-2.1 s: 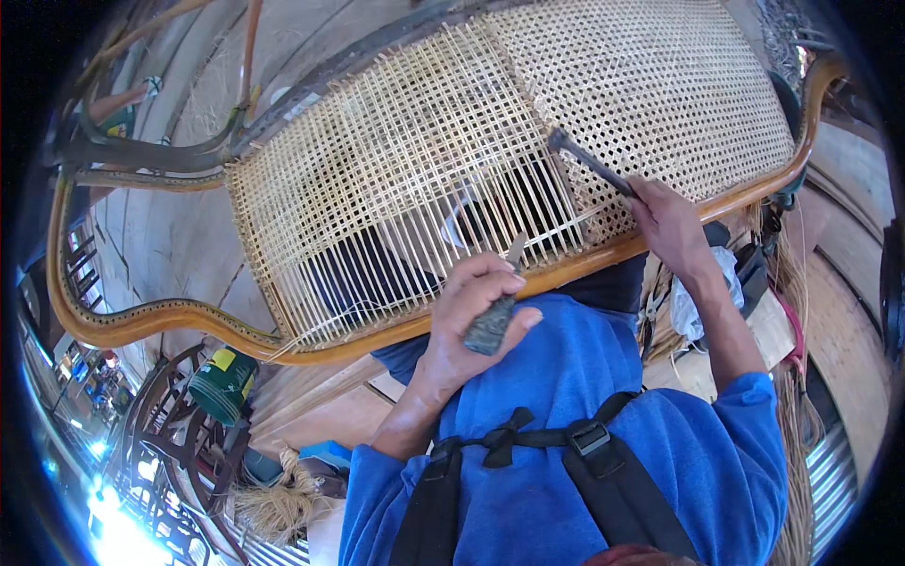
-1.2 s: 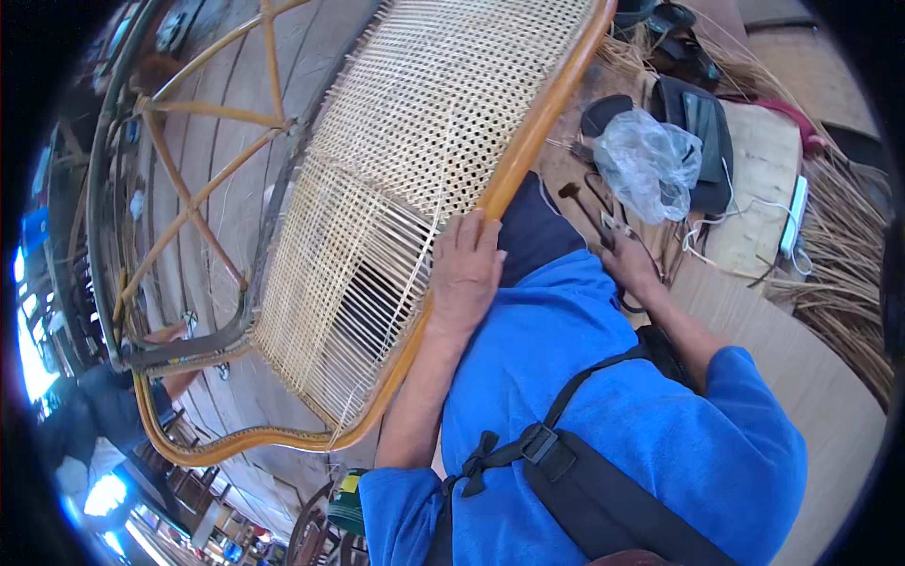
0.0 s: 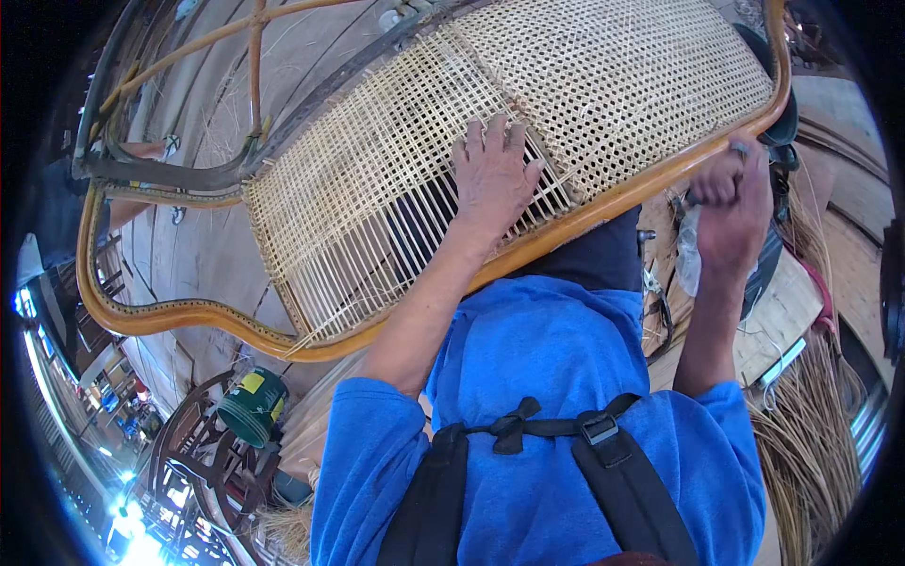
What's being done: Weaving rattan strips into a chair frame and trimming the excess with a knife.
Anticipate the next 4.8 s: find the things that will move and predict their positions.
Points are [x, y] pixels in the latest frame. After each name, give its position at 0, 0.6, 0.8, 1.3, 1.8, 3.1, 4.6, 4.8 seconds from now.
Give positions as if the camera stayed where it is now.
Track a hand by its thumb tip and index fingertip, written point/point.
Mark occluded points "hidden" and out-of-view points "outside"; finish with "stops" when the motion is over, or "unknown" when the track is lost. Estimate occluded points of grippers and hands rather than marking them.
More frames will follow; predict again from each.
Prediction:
thin metal awl: [690, 200] [541, 90] [546, 89] [549, 117] [541, 99] hidden hidden hidden
clear plastic bag of pegs: [689, 255] [689, 255] [689, 255] [689, 255] [689, 255] [689, 255] [708, 247] [703, 239]
left hand: [534, 165]/[514, 129] [538, 162]/[520, 130] [543, 163]/[528, 130] [562, 157]/[547, 135] [568, 148]/[545, 120] [546, 250]/[555, 193] [666, 275]/[689, 271] [663, 256]/[685, 252]
right hand: [742, 153]/[721, 131] [575, 23]/[565, 37] [572, 31]/[561, 46] [546, 78]/[548, 85] [520, 52]/[538, 73] [664, 260]/[660, 265] [689, 277]/[697, 261] [699, 280]/[709, 267]

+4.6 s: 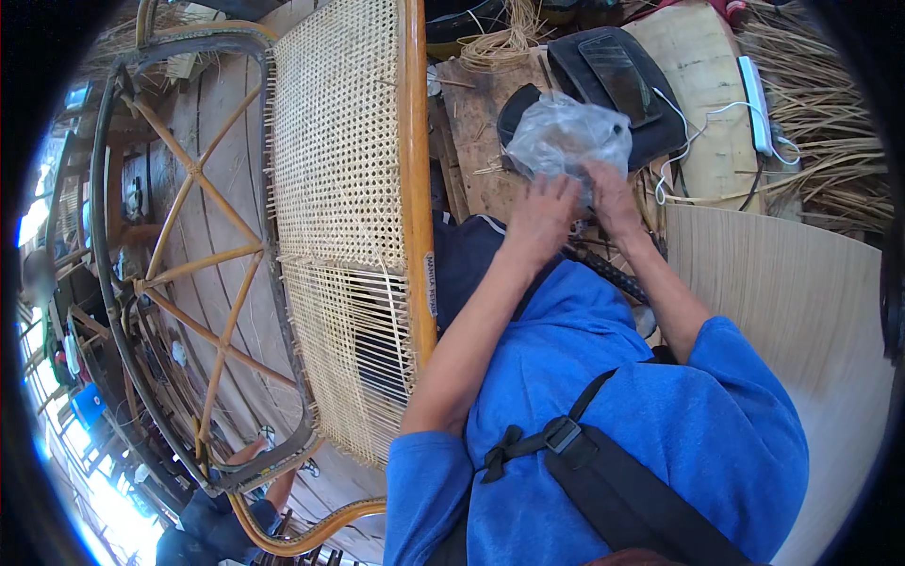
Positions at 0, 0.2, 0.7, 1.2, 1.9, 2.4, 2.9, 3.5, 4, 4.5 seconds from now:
left hand: [565, 213]/[575, 184] [552, 201]/[561, 172] [548, 189]/[557, 165] [572, 185]/[571, 172] [576, 178]/[574, 172] [567, 183]/[566, 179] [563, 190]/[570, 174] [566, 199]/[572, 176] stops
right hand: [594, 177]/[581, 159] [608, 163]/[600, 143] [596, 178]/[591, 170] [601, 170]/[596, 169] [597, 173]/[589, 166] [598, 176]/[587, 168] [594, 178]/[591, 165] [587, 184]/[591, 183] [592, 180]/[588, 163] [590, 179]/[590, 170]

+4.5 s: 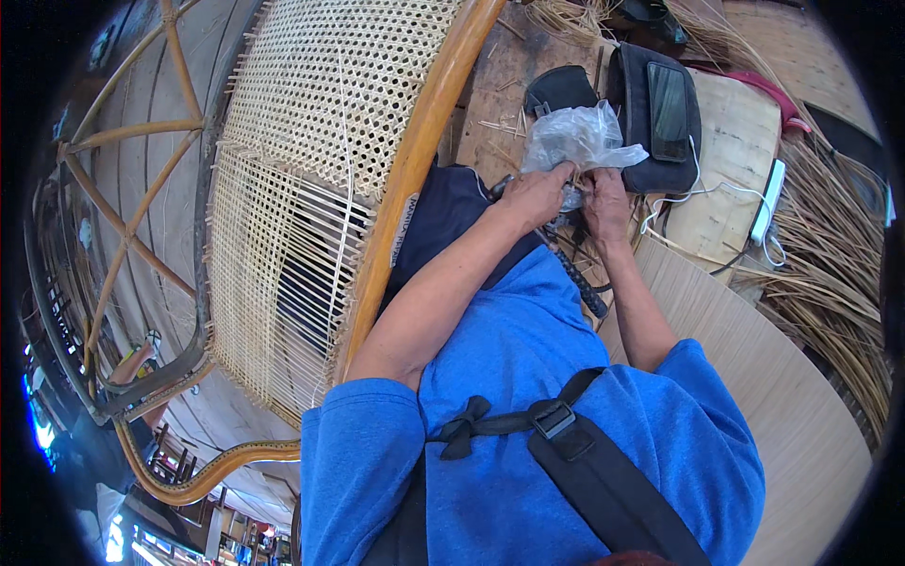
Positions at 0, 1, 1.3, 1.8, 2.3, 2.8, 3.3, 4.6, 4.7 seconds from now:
small wooden peg: hidden hidden [652, 159] [650, 111] [321, 146] [327, 160] hidden hidden hidden
left hand: [555, 191]/[569, 169] [589, 165]/[595, 155] [607, 152]/[611, 149] [558, 181]/[558, 164] [363, 191]/[327, 176] [366, 200]/[328, 181] [335, 298]/[312, 283] [307, 270]/[311, 286] [298, 277]/[302, 291]
right hand: [587, 180]/[590, 172] [616, 176]/[617, 178] [645, 166]/[644, 164] [649, 114]/[642, 107] [315, 144]/[319, 138] [323, 158]/[328, 151] [323, 146]/[317, 132] [335, 215]/[323, 216] [320, 218]/[310, 217]

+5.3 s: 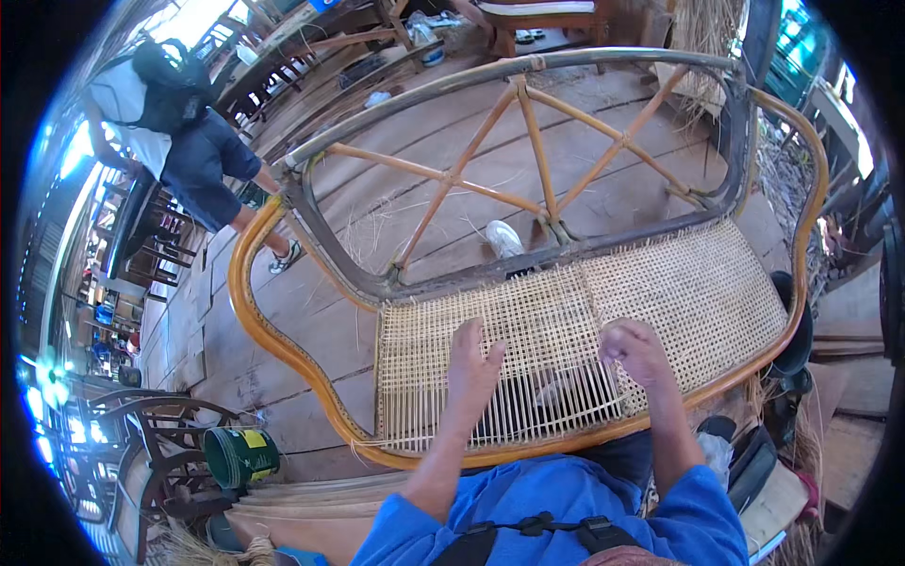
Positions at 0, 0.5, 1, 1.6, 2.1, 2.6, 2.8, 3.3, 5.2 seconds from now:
left hand: [507, 350]/[488, 333] [575, 400]/[573, 372] [553, 393]/[549, 393] [547, 398]/[546, 403] [543, 400]/[541, 405] [538, 404]/[535, 407] [536, 405]/[534, 408] [545, 398]/[543, 395] [534, 405]/[531, 411]
right hand: [613, 334]/[605, 339] [575, 363]/[575, 360] [579, 377]/[584, 377] [574, 383]/[581, 383] [591, 386]/[595, 385] stops

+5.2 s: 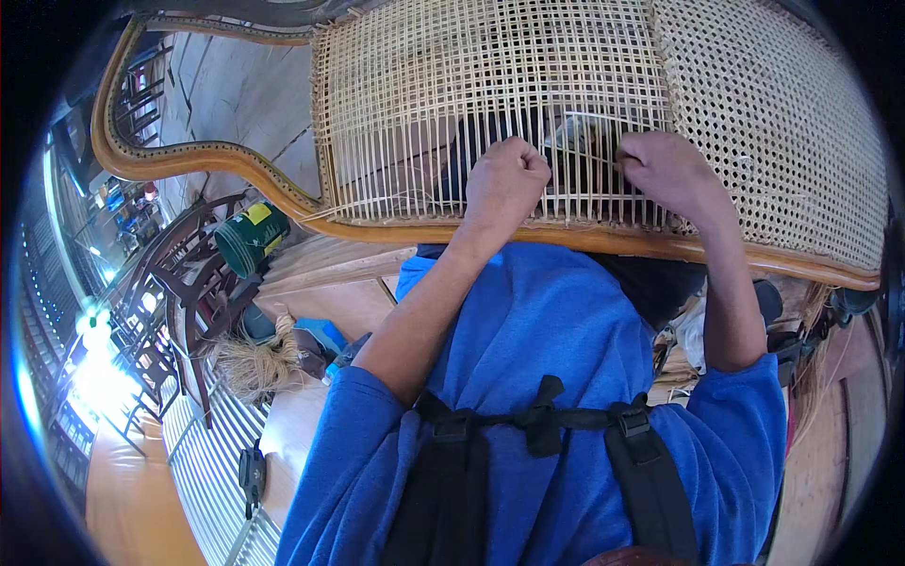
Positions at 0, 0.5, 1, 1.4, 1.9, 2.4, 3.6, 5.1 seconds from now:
long thin rattan strip: [570, 116] [570, 117] [569, 116] [567, 116] [570, 118] [565, 117] [566, 127] [557, 142]
left hand: [536, 162]/[532, 169] [533, 163]/[527, 167] [536, 155]/[536, 140] [526, 161]/[524, 159] [529, 162]/[525, 164] [516, 159]/[514, 163] [501, 150]/[498, 155] [484, 152]/[479, 149]
right hand: [623, 163]/[633, 166] [634, 163]/[642, 166] [627, 158]/[637, 161] [627, 159]/[636, 159] [624, 157]/[633, 157] [618, 155]/[627, 154] [607, 145]/[619, 144] [587, 152]/[597, 144]

